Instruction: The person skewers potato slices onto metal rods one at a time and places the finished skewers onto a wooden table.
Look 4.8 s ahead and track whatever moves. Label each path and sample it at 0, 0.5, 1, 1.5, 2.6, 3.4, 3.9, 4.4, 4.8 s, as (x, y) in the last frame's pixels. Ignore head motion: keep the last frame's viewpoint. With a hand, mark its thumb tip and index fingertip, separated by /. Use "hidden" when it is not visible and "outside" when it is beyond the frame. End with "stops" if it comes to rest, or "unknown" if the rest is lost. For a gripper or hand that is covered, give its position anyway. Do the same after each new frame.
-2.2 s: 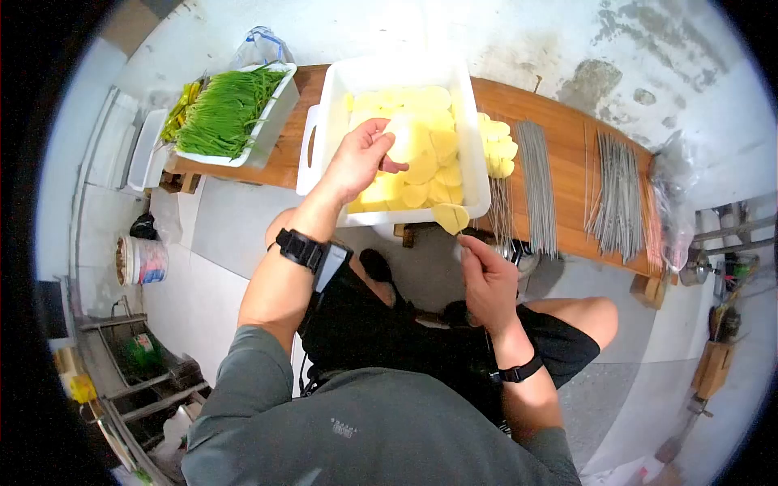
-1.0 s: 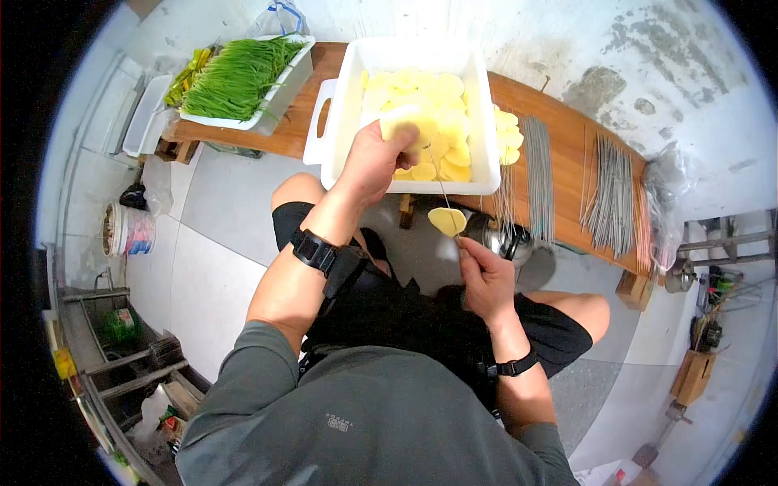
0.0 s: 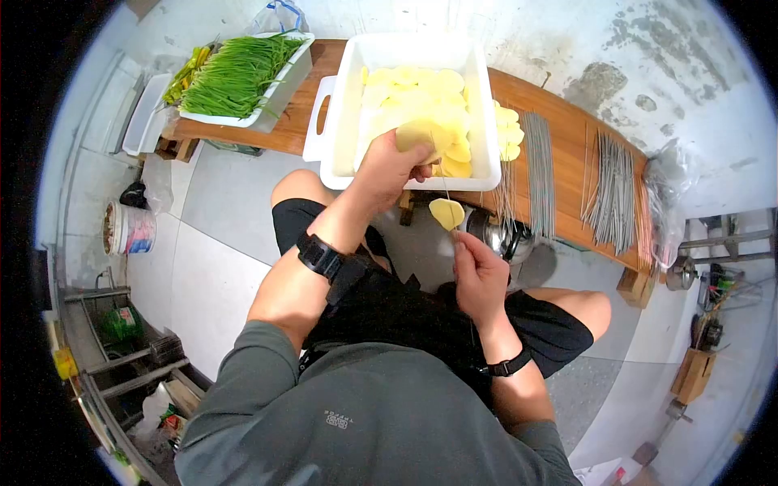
small potato slice: (446, 214) (449, 212) (451, 206) (456, 196) (428, 164) (410, 151) (409, 154) (409, 142) (412, 139)
large potato slice: (422, 136) (424, 137) (432, 146) (449, 158) (421, 132) (396, 119) (397, 124) (397, 115) (397, 116)
metal skewer: (452, 216) (457, 219) (460, 223) (468, 220) (421, 211) (410, 191) (407, 192) (413, 188) (415, 190)
metal skewer: hidden hidden hidden hidden hidden hidden (540, 178) (530, 180) (439, 206)
left hand: (429, 144)/(433, 140) (432, 134)/(431, 120) (445, 149)/(441, 136) (453, 157)/(454, 141) (422, 145)/(429, 143) (400, 133)/(408, 135) (401, 135)/(409, 135) (400, 125)/(408, 123) (398, 120)/(406, 114)
right hand: (457, 245)/(455, 233) (459, 244)/(457, 234) (461, 238)/(455, 228) (469, 225)/(459, 218) (545, 183)/(554, 183) (547, 180)/(552, 185) (542, 186)/(548, 190) (531, 191)/(531, 184) (459, 254)/(459, 243)

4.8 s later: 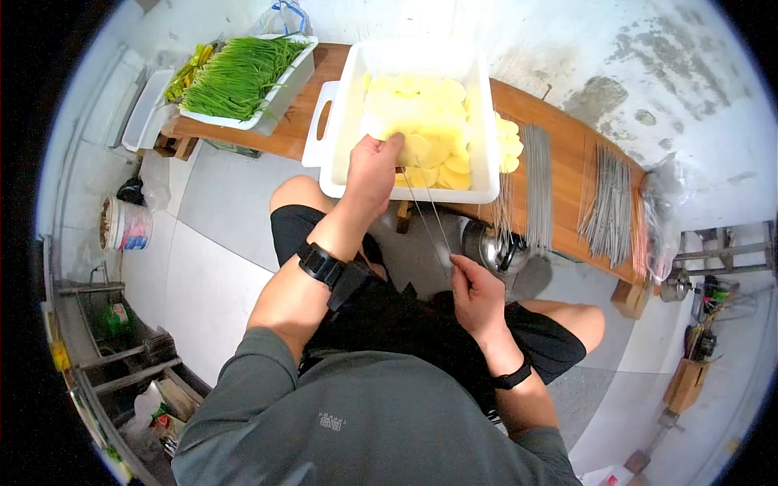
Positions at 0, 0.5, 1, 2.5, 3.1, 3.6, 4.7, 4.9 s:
small potato slice: (413, 151) (417, 152) (419, 153) (436, 172) (443, 185) (437, 188) (446, 184) (497, 159)
large potato slice: (399, 126) (403, 126) (406, 127) (424, 142) (432, 151) (430, 155) (443, 150) (494, 134)
metal skewer: (415, 202) (416, 201) (417, 203) (432, 215) (438, 211) (438, 215) (440, 208) (499, 191)
metal skewer: (438, 219) (439, 219) (439, 220) (444, 215) (453, 217) (449, 218) (454, 210) (508, 193)
left hand: (400, 131)/(408, 124) (408, 132)/(414, 125) (410, 137)/(415, 130) (431, 151)/(431, 138) (440, 165)/(442, 149) (425, 135)/(434, 132) (437, 131)/(448, 138) (433, 117)/(435, 130)
right hand: (456, 266)/(457, 255) (457, 274)/(458, 259) (457, 278)/(457, 262) (454, 269)/(454, 256) (462, 263)/(463, 249) (458, 261)/(461, 251) (453, 260)/(457, 247) (499, 230)/(501, 220)

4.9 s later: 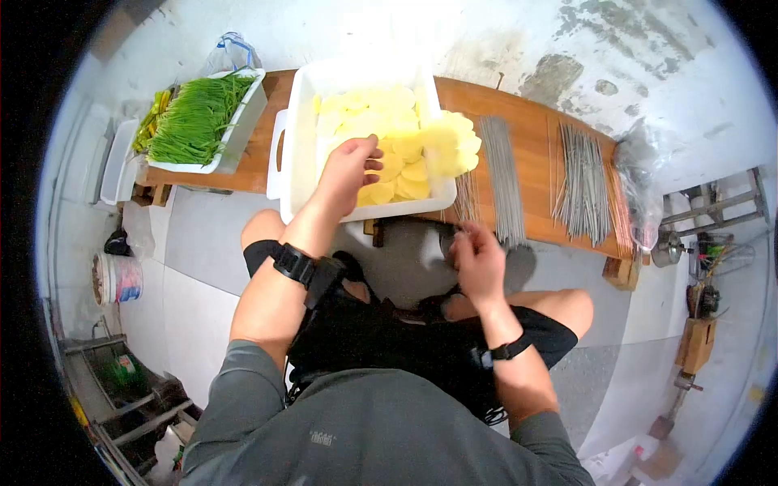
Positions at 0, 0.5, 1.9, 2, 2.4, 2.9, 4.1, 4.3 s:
small potato slice: (446, 162) (460, 154) hidden hidden hidden hidden hidden hidden
large potato slice: (439, 137) (457, 134) hidden hidden hidden hidden hidden hidden
small potato slice: hidden (364, 147) (369, 141) (365, 151) (364, 165) (357, 163) (376, 173) (378, 176)
metal skewer: hidden hidden (507, 197) (480, 199) (404, 209) (407, 222) (410, 228) (410, 229)
left hand: (373, 133)/(379, 145) (366, 151)/(360, 156) (364, 140)/(372, 134) (366, 149)/(372, 137) (362, 162)/(362, 149) (360, 161)/(362, 155) (376, 169)/(374, 156) (379, 169)/(375, 159)
right hand: (460, 234)/(461, 223) (470, 178)/(474, 177) (513, 188)/(508, 189) (483, 209)/(479, 205) (429, 254)/(425, 239) (432, 263)/(429, 249) (425, 265)/(423, 252) (424, 271)/(422, 258)

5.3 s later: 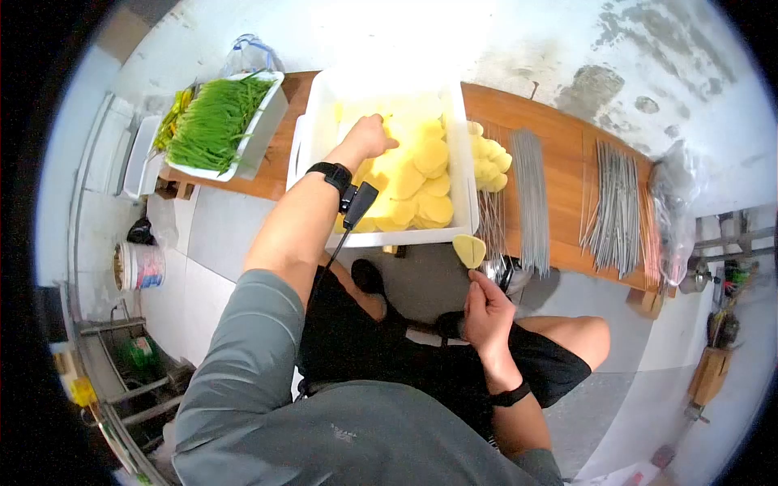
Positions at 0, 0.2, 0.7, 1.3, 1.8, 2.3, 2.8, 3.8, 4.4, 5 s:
small potato slice: (469, 250) (471, 250) (444, 233) (421, 269) (421, 277) (422, 269) (423, 269) (424, 260) stops
large potato slice: hidden (392, 129) (396, 143) (362, 184) (369, 191) (385, 198) (387, 199) (408, 217) (405, 216) (402, 212)
metal skewer: (472, 258) (475, 257) (450, 244) (422, 259) (422, 267) (428, 273) (429, 276) (438, 281) stops
left hand: (396, 139)/(381, 125) (397, 142)/(384, 124) (395, 144)/(397, 139) (371, 188)/(378, 178) (379, 191)/(387, 183) (393, 205)/(399, 198) (391, 197)/(393, 179) (416, 223)/(420, 201) stops
right hand: (475, 281)/(470, 270) (479, 282)/(474, 273) (457, 268)/(453, 255) (435, 307)/(433, 291) (437, 313)/(434, 298) (435, 305)/(430, 291) (435, 302)/(429, 291) (441, 291)/(429, 283) (440, 295)/(436, 285) (438, 288)/(432, 283)

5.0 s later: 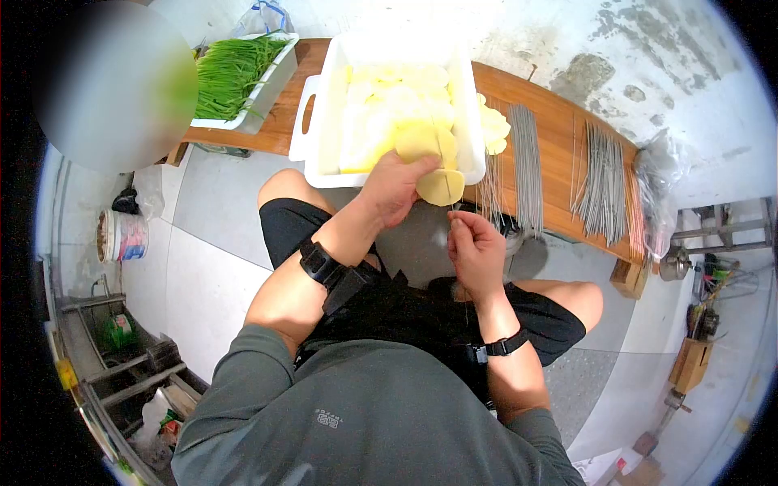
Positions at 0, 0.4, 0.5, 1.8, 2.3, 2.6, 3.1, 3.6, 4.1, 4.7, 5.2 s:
small potato slice: (440, 186) (456, 179) (458, 178) (393, 140) (405, 134) (402, 133) (408, 132) (414, 136) (418, 138) (422, 136) (429, 150)
large potato slice: (425, 143) (434, 140) (438, 141) (381, 112) (389, 109) (386, 106) (392, 106) (399, 110) (401, 109) (404, 104) (418, 117)
metal skewer: (452, 208) (459, 200) (459, 199) (398, 188) (413, 197) (411, 194) (412, 191) (416, 197) (420, 198) (423, 197) (427, 199)
metal skewer: hidden hidden hidden (525, 178) (434, 198) (433, 203) (434, 203) (437, 201) stops
left hand: (437, 152)/(442, 141) (433, 147)/(427, 144) (431, 147)/(423, 145) (382, 121)/(397, 121) (390, 112)/(403, 109) (391, 107)/(403, 106) (402, 113)/(405, 109) (409, 120)/(413, 108) (408, 118)/(417, 104) (413, 117)/(421, 104) (422, 128)/(426, 113)
right hand: (455, 217)/(447, 215) (459, 213)/(456, 207) (459, 212)/(460, 203) (530, 177)/(530, 170) (455, 259)/(456, 243) (454, 263)/(455, 248) (454, 262)/(454, 251) (453, 260)/(454, 246) (452, 259)/(452, 248) (450, 260)/(449, 251) (452, 255)/(454, 245)

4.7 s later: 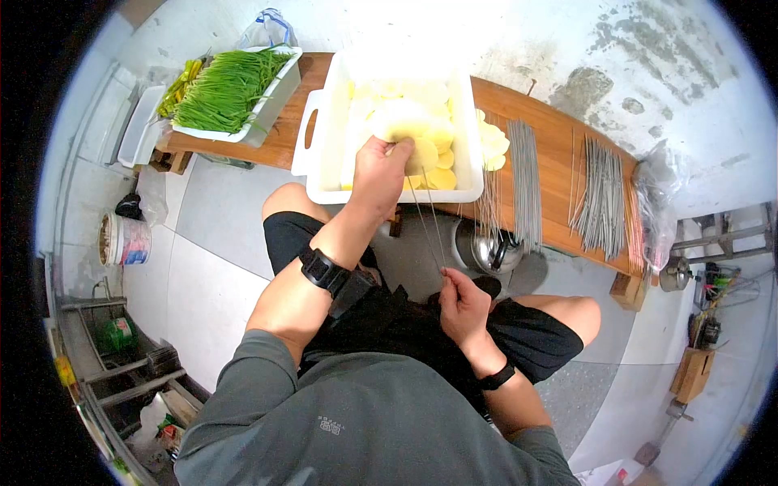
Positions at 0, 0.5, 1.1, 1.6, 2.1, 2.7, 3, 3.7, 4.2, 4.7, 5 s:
small potato slice: (421, 156) (426, 169) (426, 171) (430, 173) (430, 189) (437, 208) (430, 195) (492, 156) hidden hidden hidden
large potato slice: (402, 124) (416, 136) (415, 137) (417, 137) (424, 153) (434, 172) (429, 158) (490, 135) hidden hidden hidden
metal skewer: (421, 215) (425, 217) (426, 220) (430, 220) (432, 221) (436, 231) (430, 223) (490, 190) hidden hidden hidden
metal skewer: (435, 216) (438, 217) (439, 220) (443, 220) (444, 222) (448, 230) (442, 224) (497, 190) hidden hidden hidden
left hand: (411, 137)/(419, 124) (420, 147)/(424, 132) (421, 151)/(424, 131) (425, 153)/(428, 137) (413, 132)/(427, 134) (427, 150)/(439, 156) (421, 140)/(431, 146) (399, 152)/(386, 147) (407, 144)/(400, 138) (390, 134)/(381, 113) (387, 169)/(387, 149)
right hand: (447, 276)/(446, 267) (449, 272)/(451, 262) (452, 274)/(452, 264) (454, 271)/(452, 262) (452, 269)/(452, 257) (451, 252)/(448, 246) (444, 258)/(449, 246) (498, 174)/(498, 173) (533, 189)/(540, 189) (536, 191)/(539, 193) (542, 194)/(538, 194)

